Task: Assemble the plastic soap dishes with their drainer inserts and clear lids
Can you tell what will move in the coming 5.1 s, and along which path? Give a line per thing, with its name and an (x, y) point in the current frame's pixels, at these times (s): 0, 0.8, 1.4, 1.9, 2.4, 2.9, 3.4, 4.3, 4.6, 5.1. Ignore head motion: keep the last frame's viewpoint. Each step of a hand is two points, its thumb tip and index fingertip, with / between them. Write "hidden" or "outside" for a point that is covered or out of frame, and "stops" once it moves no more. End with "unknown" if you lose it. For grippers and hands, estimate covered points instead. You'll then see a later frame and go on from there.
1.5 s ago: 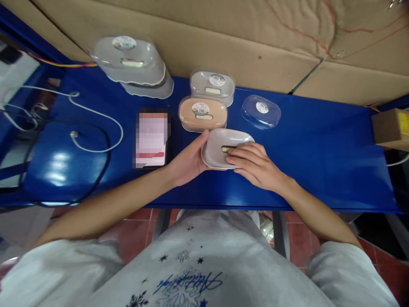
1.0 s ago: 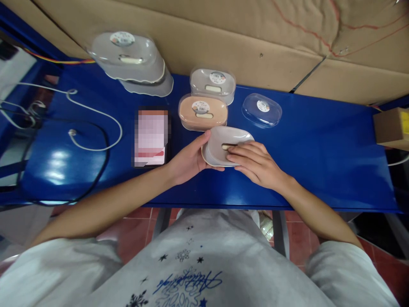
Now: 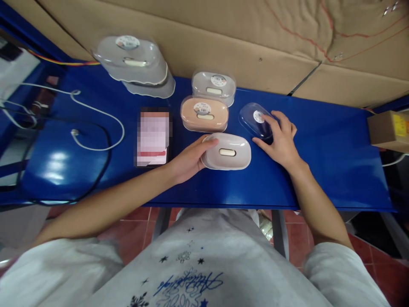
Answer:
gray drainer insert: (227, 152) (226, 149) (228, 150) (257, 126) (265, 110) (271, 106) (274, 104) stops
cream soap dish base (gray set): (227, 153) (226, 151) (228, 151) (257, 129) (264, 112) (270, 108) (273, 106) stops
clear lid with sticker (gray set): (258, 120) (228, 147) (227, 149) (259, 122) (267, 105) (273, 101) (276, 99) stops
peach drainer insert: (204, 115) (204, 115) (204, 115) (204, 115) (204, 116) (214, 129) (229, 159) (232, 164) (232, 157) (234, 155)
cream soap dish base (peach set): (205, 118) (205, 118) (205, 118) (205, 118) (204, 119) (214, 132) (229, 160) (232, 165) (232, 159) (233, 157)
clear lid with sticker (peach set): (204, 112) (204, 112) (204, 112) (204, 112) (204, 112) (213, 125) (231, 151) (240, 127) (247, 115) (247, 115)
left hand: (219, 139)/(223, 139) (211, 126)/(228, 133) (212, 128)/(226, 134) (212, 126)/(220, 132) (213, 145)/(217, 122) (214, 147)/(221, 133) (226, 178)/(231, 131) (225, 181)/(231, 141) (230, 176)/(227, 133) (227, 179)/(226, 130)
right hand: (252, 138)/(260, 117) (238, 171)/(237, 148) (236, 173)/(235, 150) (259, 147)/(269, 119) (268, 126)/(277, 106) (257, 136)/(267, 108) (244, 170)/(240, 138) (248, 147)/(245, 125) (236, 184)/(225, 151) (237, 173)/(228, 154)

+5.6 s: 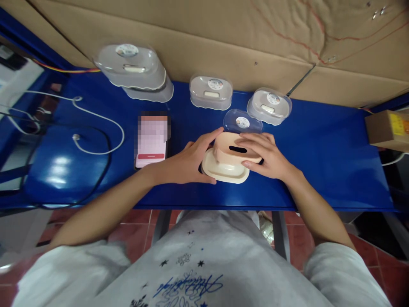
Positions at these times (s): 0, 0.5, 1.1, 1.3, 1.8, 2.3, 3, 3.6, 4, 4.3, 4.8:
peach drainer insert: (238, 149) (238, 142) (237, 142) (237, 142) (237, 142) (237, 142) (237, 142) (244, 144) (245, 139) (248, 136) (231, 151)
cream soap dish base (peach set): (225, 167) (217, 170) (214, 171) (210, 169) (214, 164) (220, 158) (211, 149) (199, 132) (197, 130) (197, 128) (213, 155)
left hand: (218, 186)/(222, 128) (199, 182)/(225, 139) (212, 179)/(222, 129) (211, 148)/(212, 120) (208, 132)/(210, 127) (210, 130)/(216, 133) (190, 117)/(224, 135) (176, 103)/(212, 115) (174, 102)/(208, 112) (169, 98)/(205, 112) (208, 128)/(235, 143)
right hand: (241, 164)/(235, 145) (238, 162)/(235, 142) (223, 195)/(215, 170) (222, 187)/(219, 179) (234, 175)/(233, 172) (246, 166)/(241, 160) (231, 172)/(224, 157) (234, 159)/(231, 144) (238, 156)/(234, 140) (242, 152)/(238, 135) (228, 174)/(220, 157)

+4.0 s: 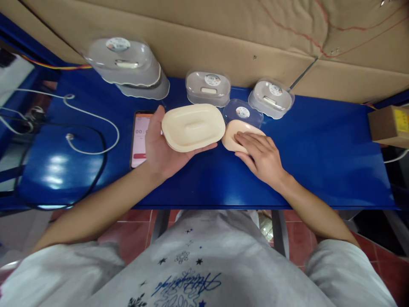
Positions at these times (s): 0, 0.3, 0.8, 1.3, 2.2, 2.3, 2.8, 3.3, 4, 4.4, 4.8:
peach drainer insert: (243, 137) (246, 134) (228, 150) (215, 144) (211, 144) (211, 147) (212, 151) (214, 155) (214, 157) (215, 158) (220, 154)
cream soap dish base (peach set): (193, 128) (192, 126) (205, 154) (212, 146) (209, 147) (209, 150) (207, 154) (212, 157) (212, 159) (214, 160) (219, 155)
clear lid with sticker (peach set): (243, 114) (243, 114) (243, 114) (243, 114) (243, 126) (243, 131) (226, 144) (220, 153) (219, 159) (220, 158) (222, 152)
left hand: (167, 99)/(205, 110) (161, 95)/(202, 109) (204, 127)/(233, 141) (202, 134)/(223, 131) (199, 126)/(217, 130) (203, 128)/(218, 134) (206, 125)/(225, 138) (205, 132)/(232, 141) (210, 145)/(233, 145) (211, 143)/(234, 145) (207, 131)/(229, 143)
right hand: (236, 154)/(232, 138) (240, 151)/(236, 133) (226, 173)/(218, 156) (234, 171)/(228, 145) (243, 142)/(247, 123) (241, 144)/(248, 123) (240, 167)/(237, 134) (229, 181)/(228, 146) (227, 182)/(228, 155) (227, 183)/(229, 150) (229, 182)/(230, 143)

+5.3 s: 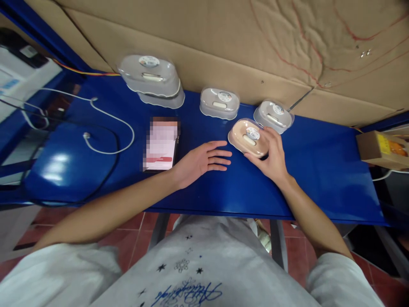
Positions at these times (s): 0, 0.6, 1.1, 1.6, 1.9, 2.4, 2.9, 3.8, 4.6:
gray drainer insert: (273, 119) (273, 119) (279, 122) (297, 117) (233, 155) (230, 157) (228, 158) (232, 173) (229, 166)
cream soap dish base (gray set): (272, 120) (272, 120) (278, 124) (293, 119) (233, 157) (230, 159) (228, 159) (232, 174) (229, 167)
clear lid with sticker (gray set): (275, 114) (275, 114) (280, 118) (305, 115) (234, 154) (231, 155) (234, 151) (249, 134) (249, 134)
peach drainer insert: (249, 139) (253, 126) (263, 117) stops
cream soap dish base (peach set): (249, 142) (252, 129) (263, 119) stops
clear lid with sticker (peach set): (251, 136) (254, 124) (265, 113) stops
left hand: (217, 142)/(228, 144) (227, 151)/(229, 154) (229, 153)/(229, 157) (230, 154)/(232, 156) (215, 132)/(232, 144) (217, 137)/(231, 149) (210, 134)/(225, 145) (219, 151)/(222, 158) (216, 143)/(223, 157)
right hand: (245, 156)/(258, 130) (249, 142)/(256, 120) (276, 133)/(285, 117) (287, 131)/(310, 109) (238, 184)/(237, 144) (243, 172)/(239, 138) (237, 175)/(240, 137) (242, 168)/(238, 139) (225, 193)/(225, 153)

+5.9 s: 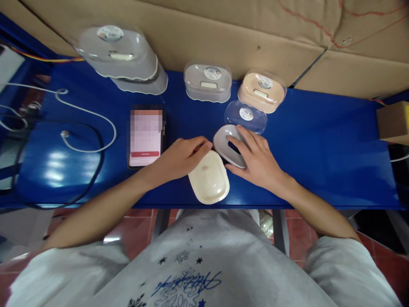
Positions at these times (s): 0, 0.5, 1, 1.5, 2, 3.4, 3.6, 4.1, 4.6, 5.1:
gray drainer insert: (234, 147) (233, 147) (235, 146) (235, 146) (235, 146) (234, 140) (235, 137) (229, 143) (218, 143) (208, 134)
cream soap dish base (gray set): (208, 177) (207, 178) (205, 177) (204, 168) (200, 156) (184, 119) (176, 113) (207, 140) (217, 145) (208, 136)
left hand: (213, 146)/(211, 156) (211, 147)/(207, 149) (194, 132)/(198, 156) (203, 129)/(209, 145) (195, 114)/(214, 131) (150, 98)/(170, 96) (139, 95)/(161, 93) (191, 123)/(212, 122) (200, 129)/(211, 130) (188, 120)/(197, 120)
right hand: (226, 165)/(227, 139) (222, 178)/(219, 146) (215, 203)/(208, 181) (219, 187)/(216, 186) (228, 174)/(221, 172) (231, 159)/(219, 150) (234, 157)/(220, 149) (229, 166)/(214, 162) (224, 168)/(205, 162) (230, 156)/(224, 131)

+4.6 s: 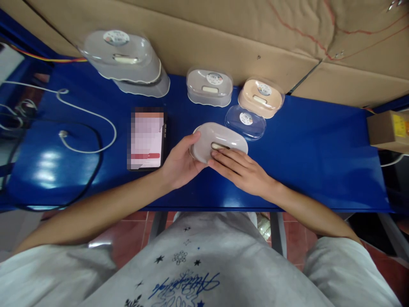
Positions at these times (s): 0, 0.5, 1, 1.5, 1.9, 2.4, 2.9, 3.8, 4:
gray drainer insert: (219, 146) (209, 137) (210, 141) (212, 145) (217, 145) (218, 145) (215, 141) (214, 137) (215, 136)
cream soap dish base (gray set): (217, 148) (209, 139) (210, 143) (212, 147) (217, 146) (219, 147) (215, 143) (214, 139) (215, 138)
clear lid with sticker (gray set): (245, 122) (245, 122) (242, 130) (244, 125) (231, 137) (224, 144) (214, 137) (214, 133) (215, 133)
left hand: (202, 132)/(212, 133) (190, 123)/(199, 123) (189, 122)/(199, 124) (194, 123)/(202, 127) (199, 125)/(213, 127) (212, 137)/(218, 133) (196, 124)/(208, 127) (199, 132)/(200, 116) (201, 133)/(200, 116)
right hand: (224, 171)/(206, 165) (230, 159)/(225, 134) (237, 144)/(240, 126) (240, 144)/(247, 116) (230, 161)/(236, 129) (222, 169)/(224, 138) (226, 165)/(217, 148) (229, 158)/(223, 139) (229, 156)/(222, 139)

